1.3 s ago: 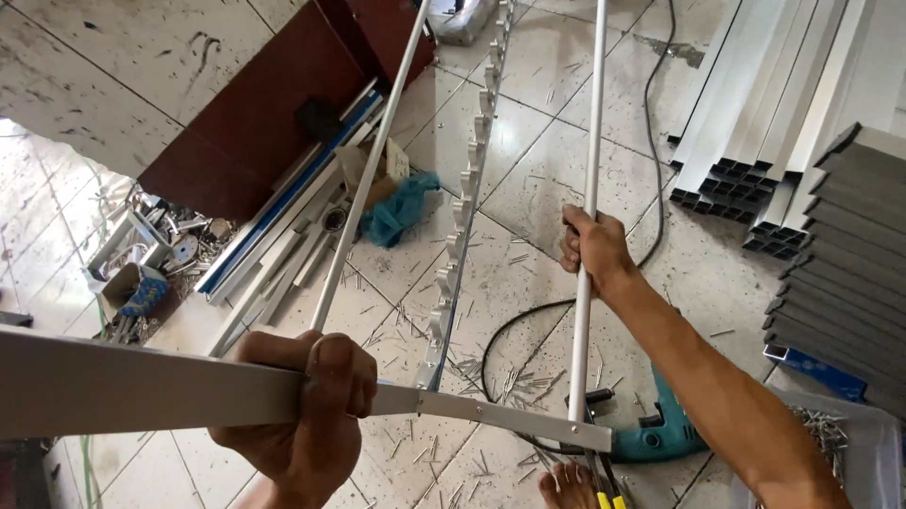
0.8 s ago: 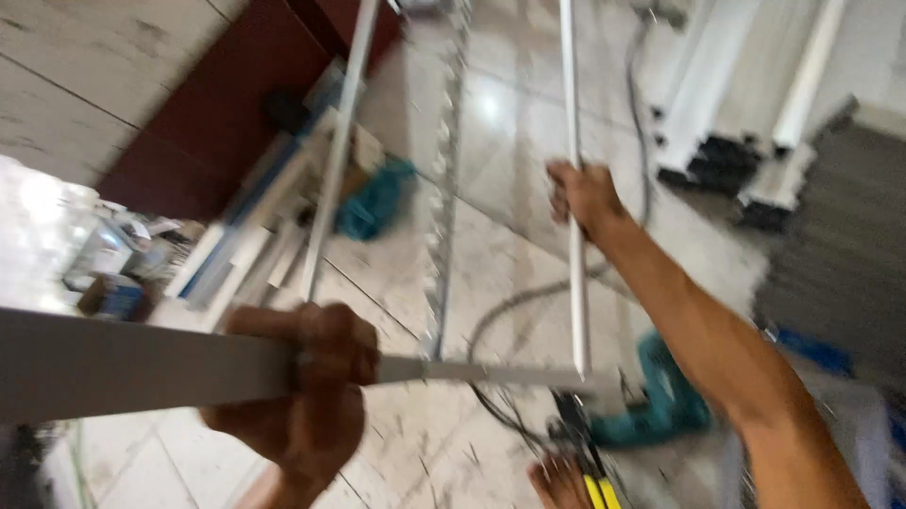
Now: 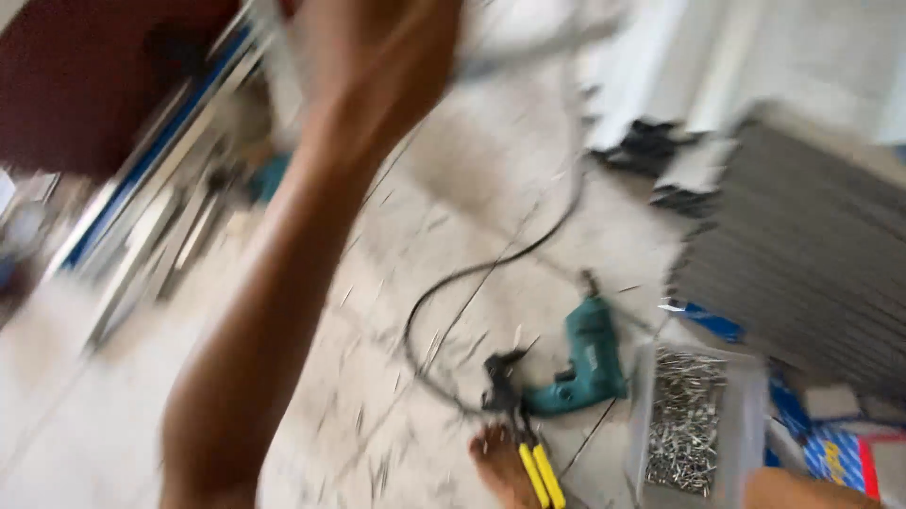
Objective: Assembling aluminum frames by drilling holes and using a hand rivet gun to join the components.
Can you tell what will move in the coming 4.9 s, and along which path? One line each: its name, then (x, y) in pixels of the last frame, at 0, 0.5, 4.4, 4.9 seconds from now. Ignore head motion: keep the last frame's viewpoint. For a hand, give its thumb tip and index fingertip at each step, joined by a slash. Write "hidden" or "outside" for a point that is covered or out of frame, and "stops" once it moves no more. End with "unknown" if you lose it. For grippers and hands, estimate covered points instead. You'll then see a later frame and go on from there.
assembled aluminum rack frame: (467, 59) outside hidden hidden
left hand: (432, 13)/outside (490, 69)/outside (332, 406)/(323, 400) outside
right hand: (488, 438)/(493, 426) (491, 461)/(497, 457) unknown

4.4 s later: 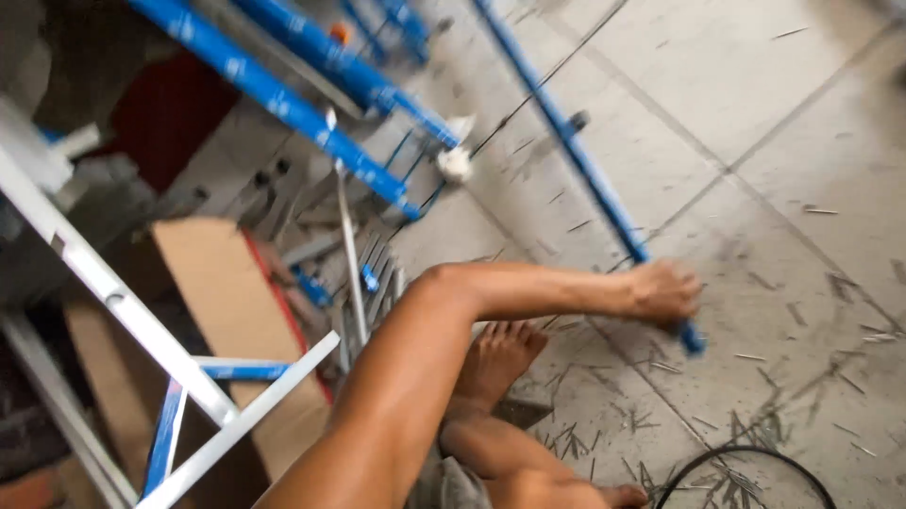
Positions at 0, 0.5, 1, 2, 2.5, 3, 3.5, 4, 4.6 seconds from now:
long aluminum bar with blue film: (561, 130) (571, 154) (571, 154) (571, 154) (571, 154) (571, 154) (891, 190) outside outside
left hand: (678, 316)/(688, 304) (453, 265)/(449, 244) (464, 272)/(467, 256) outside outside (628, 293)/(662, 287) outside unknown

